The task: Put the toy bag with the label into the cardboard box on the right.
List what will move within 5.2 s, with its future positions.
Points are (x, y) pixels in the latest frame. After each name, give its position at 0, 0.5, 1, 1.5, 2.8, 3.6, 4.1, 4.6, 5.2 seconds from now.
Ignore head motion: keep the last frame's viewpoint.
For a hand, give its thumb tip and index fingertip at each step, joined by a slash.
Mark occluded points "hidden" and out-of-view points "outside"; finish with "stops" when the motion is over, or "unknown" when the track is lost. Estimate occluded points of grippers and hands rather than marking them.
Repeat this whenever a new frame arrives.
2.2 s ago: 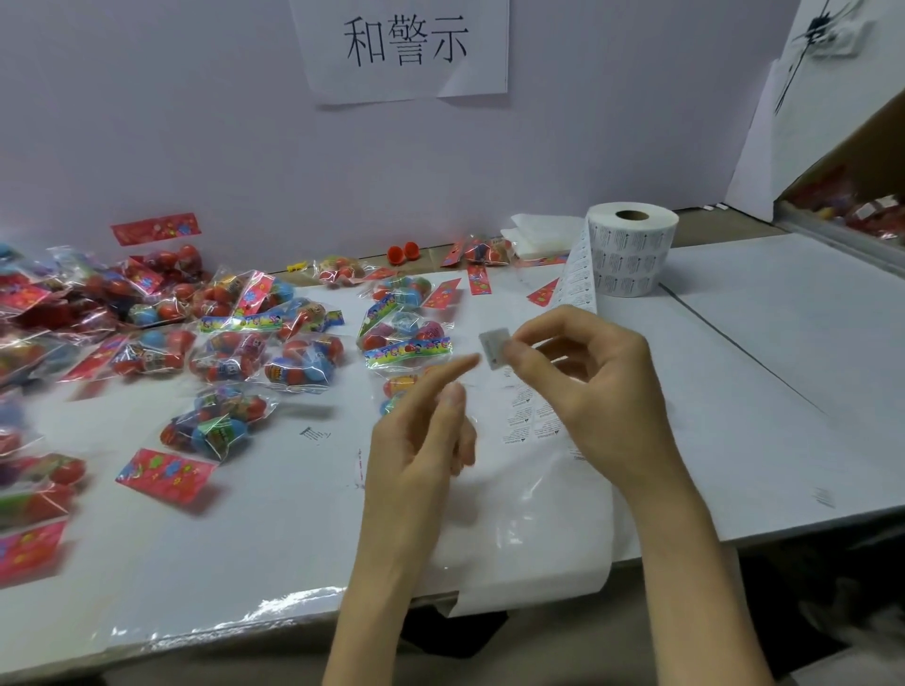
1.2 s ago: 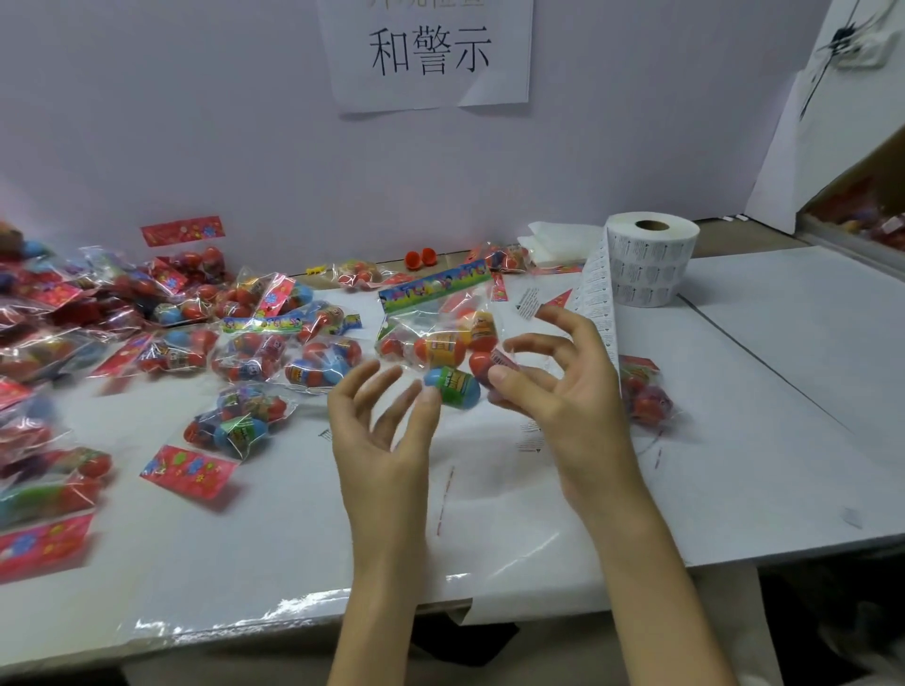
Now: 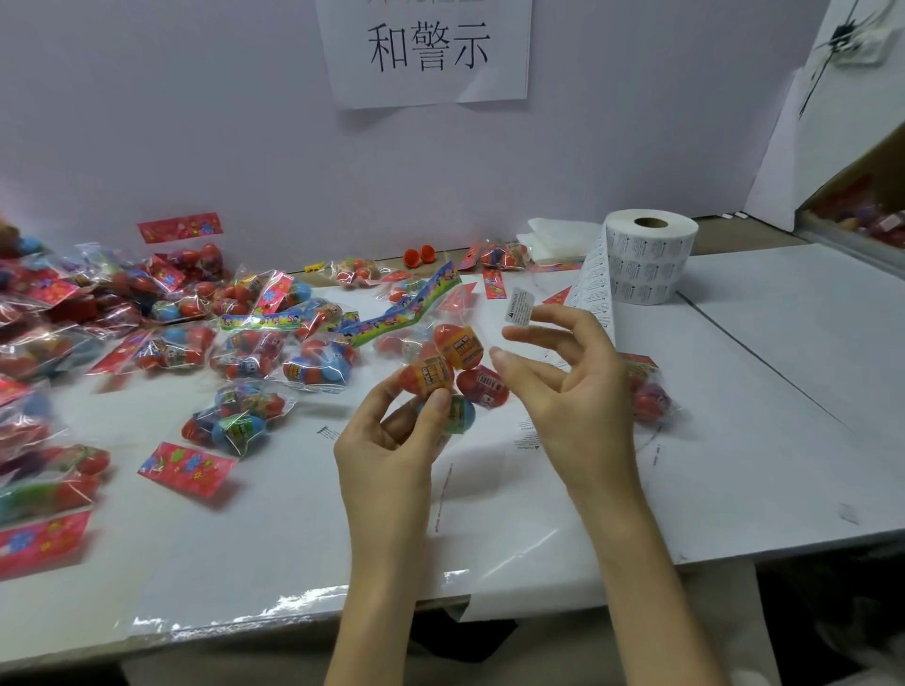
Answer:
clear bag of toy eggs (orange-wrapped, red and blue): (436, 359) (446, 360) (446, 344) (400, 359) (389, 372) (399, 370) (402, 368) (413, 368) (415, 368)
small white sticker label: (520, 307) (527, 308) (528, 305) (468, 315) (455, 367) (459, 371) (460, 381) (469, 394) (471, 403)
left hand: (448, 394)/(424, 366) (449, 393)/(440, 374) (440, 389)/(399, 360) (430, 385)/(423, 363) (449, 390)/(418, 364) (452, 394)/(421, 366) (444, 395)/(428, 372) (463, 391)/(423, 356) (461, 401)/(426, 360)
right hand: (492, 353)/(527, 311) (496, 354)/(528, 310) (495, 353)/(534, 308) (485, 352)/(476, 326) (451, 356)/(458, 379) (453, 357)/(470, 389) (457, 358)/(462, 346) (457, 370)/(475, 380) (468, 375)/(479, 384)

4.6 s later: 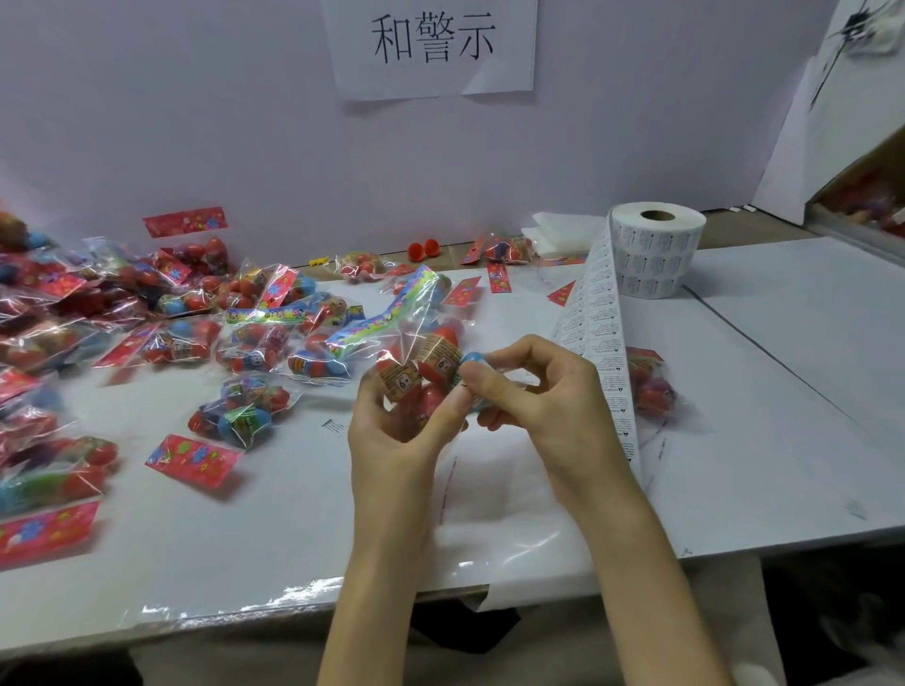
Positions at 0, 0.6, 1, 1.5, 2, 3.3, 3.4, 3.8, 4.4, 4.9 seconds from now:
small white sticker label: (474, 388) (476, 397) (475, 385) (466, 387) (477, 395) (487, 391) (485, 400) (480, 417) (487, 392) (481, 391)
left hand: (467, 384)/(428, 350) (466, 395)/(431, 354) (459, 392)/(429, 353) (446, 386)/(422, 352) (464, 385)/(440, 349) (484, 411)/(450, 351) (482, 399)/(451, 351) (466, 398)/(442, 375) (474, 393)/(444, 357) (464, 395)/(441, 359)
right hand: (462, 363)/(479, 374) (473, 368)/(483, 377) (484, 352)/(479, 364) (459, 378)/(470, 339) (471, 369)/(472, 355) (484, 347)/(485, 361) (477, 366)/(481, 360) (472, 380)/(480, 388) (490, 352)/(478, 369) (487, 366)/(473, 362)

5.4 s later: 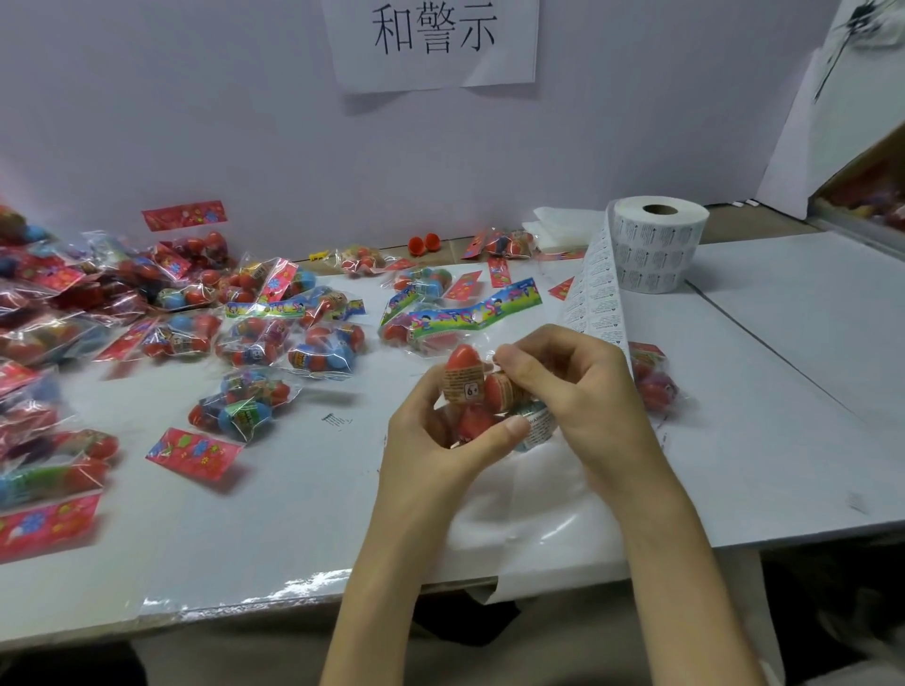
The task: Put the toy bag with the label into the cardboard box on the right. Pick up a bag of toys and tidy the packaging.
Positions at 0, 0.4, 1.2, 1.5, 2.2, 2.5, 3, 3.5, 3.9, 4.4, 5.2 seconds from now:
clear bag of toy eggs (orange-wrapped, red and blue): (481, 373) (483, 375) (456, 405) (435, 393) (496, 380) (493, 353) (595, 272) hidden hidden hidden hidden
clear bag of toy eggs (pink-wrapped, red and blue): (413, 328) (413, 328) (413, 328) (413, 328) (413, 328) (413, 328) (413, 328) (413, 328) (413, 328) (420, 328) (460, 369)
small white sticker label: (534, 429) (537, 430) (509, 439) (486, 420) (519, 432) (494, 412) (571, 318) hidden hidden hidden hidden
left hand: (529, 419)/(498, 361) (524, 416)/(500, 367) (426, 368)/(448, 375) (396, 366)/(421, 375) (465, 359)/(466, 358) (486, 382)/(469, 362) unknown
right hand: (496, 351)/(497, 368) (497, 354)/(504, 371) (474, 372)/(465, 377) (472, 402)/(462, 380) (516, 351)/(514, 348) (563, 322)/(559, 313) (638, 236)/(634, 233) (764, 268)/(741, 260) (500, 253)/(498, 239) (411, 345)/(437, 311) (490, 354)/(472, 346)

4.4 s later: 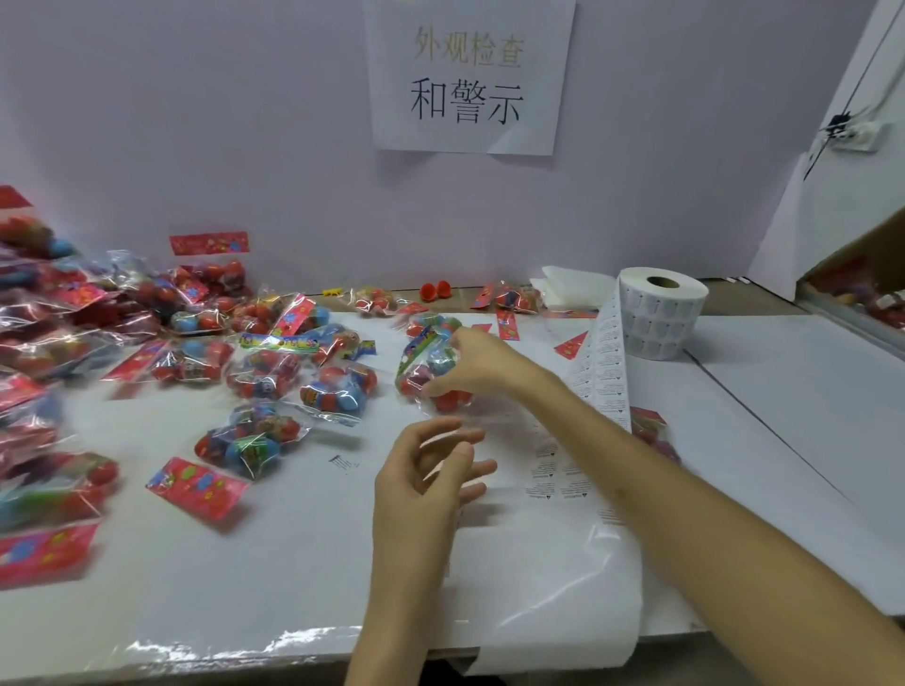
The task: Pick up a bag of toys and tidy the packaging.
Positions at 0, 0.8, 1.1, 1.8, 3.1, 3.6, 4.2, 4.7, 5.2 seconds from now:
clear bag of toy eggs (pink-wrapped, red and blue): (431, 375) (482, 427) (497, 453) (495, 487) (446, 471) (456, 478) stops
small white sticker label: hidden hidden hidden hidden (612, 515) (606, 498) (601, 436) (607, 458) (602, 472)
label backing strip trailing from a roll: (573, 488) (573, 488) (573, 488) (573, 488) (588, 466) (591, 456) (586, 463) (587, 473) (583, 481)
left hand: (459, 438)/(461, 421) (457, 432)/(471, 423) (472, 452)/(476, 419) (453, 442)/(475, 435) (399, 430)/(346, 387) (456, 426)/(374, 369) (500, 473)/(509, 441) (563, 530)/(544, 449) (567, 525)/(538, 430)
right hand: (421, 391)/(447, 359) (512, 415)/(490, 403) (502, 411)/(499, 420) (484, 429)/(489, 436) (611, 404)/(636, 383) (606, 449)/(617, 385) (600, 433)/(600, 383) (602, 450)/(608, 438) (580, 489)/(597, 463)

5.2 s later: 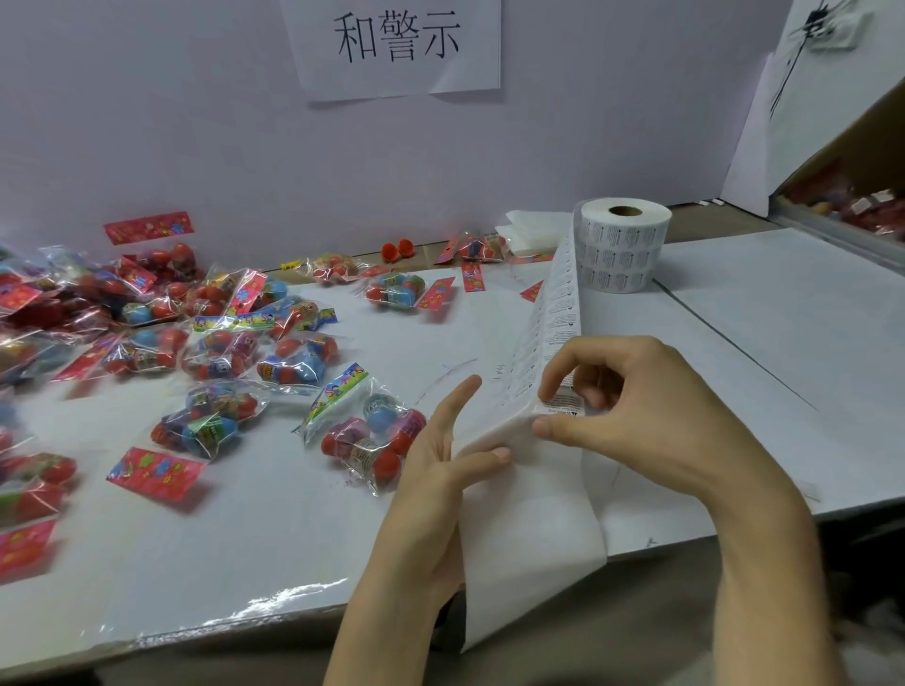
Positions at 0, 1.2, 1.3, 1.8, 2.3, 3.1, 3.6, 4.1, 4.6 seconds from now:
small white sticker label: (552, 407) (518, 379) (505, 397) (482, 420) (448, 362) (443, 375) (443, 355) (437, 341) (456, 313)
label backing strip trailing from a roll: (520, 417) (501, 427) stops
left hand: (518, 463)/(491, 375) (491, 390)/(486, 350) (494, 385)/(471, 337) (471, 400)/(473, 395) (415, 387)/(423, 364) (436, 393)/(434, 366) (429, 390)/(432, 344) (376, 398)/(369, 354) (362, 428)/(328, 391)
right hand: (530, 427)/(543, 398) (508, 402)/(504, 307) (493, 421)/(480, 320) (473, 448)/(452, 335) (464, 357)/(467, 357) (446, 357)/(460, 319) (446, 352)/(452, 348) (440, 341)/(447, 334) (399, 411)/(422, 351)

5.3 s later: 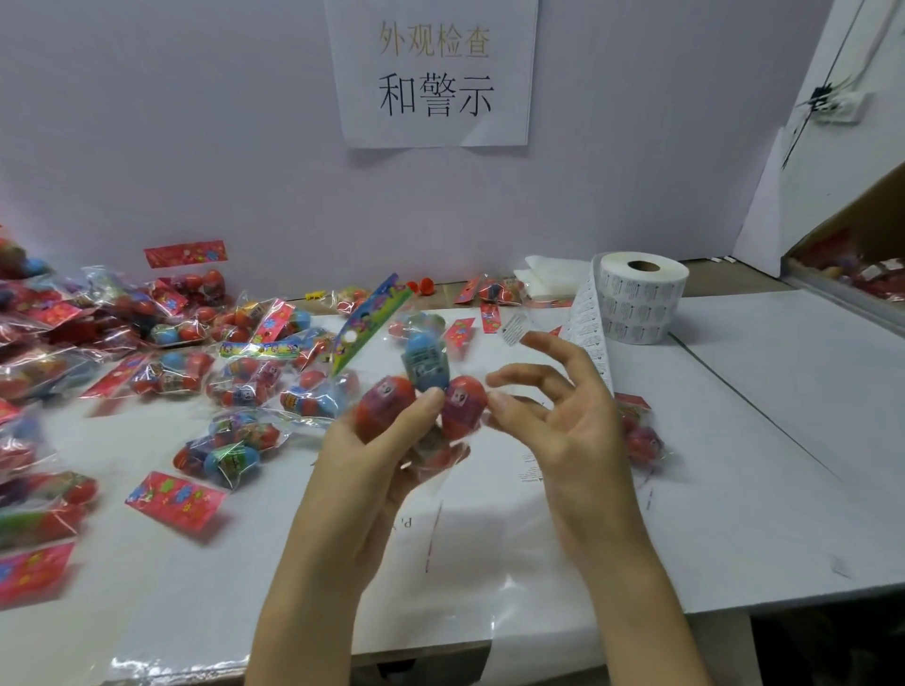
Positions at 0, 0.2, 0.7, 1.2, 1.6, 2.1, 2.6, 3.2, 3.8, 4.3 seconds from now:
clear bag of toy eggs (pink-wrapped, red and blue): (410, 382) (396, 351) (398, 386) (409, 388) (408, 390) (437, 386) (441, 391) (428, 390) (442, 393) (439, 393)
small white sticker label: (516, 328) (555, 315) (483, 389) (481, 387) (480, 398) (495, 419) (497, 423) (486, 416) (498, 434) (488, 444)
left hand: (456, 401)/(427, 378) (433, 386)/(423, 349) (436, 386)/(416, 359) (462, 397)/(442, 369) (461, 407)/(453, 384) (503, 428)/(451, 374) (486, 437)/(445, 379) (478, 413)/(427, 368) (483, 436)/(442, 373) (481, 438)/(446, 382)
right hand: (487, 391)/(519, 333) (544, 360)/(557, 329) (473, 384)/(484, 385) (481, 389)/(488, 386) (485, 370)/(515, 363) (495, 391)/(502, 402) (510, 391)/(507, 409) (483, 405)/(494, 391) (510, 400)/(511, 417) (486, 416)/(486, 403)

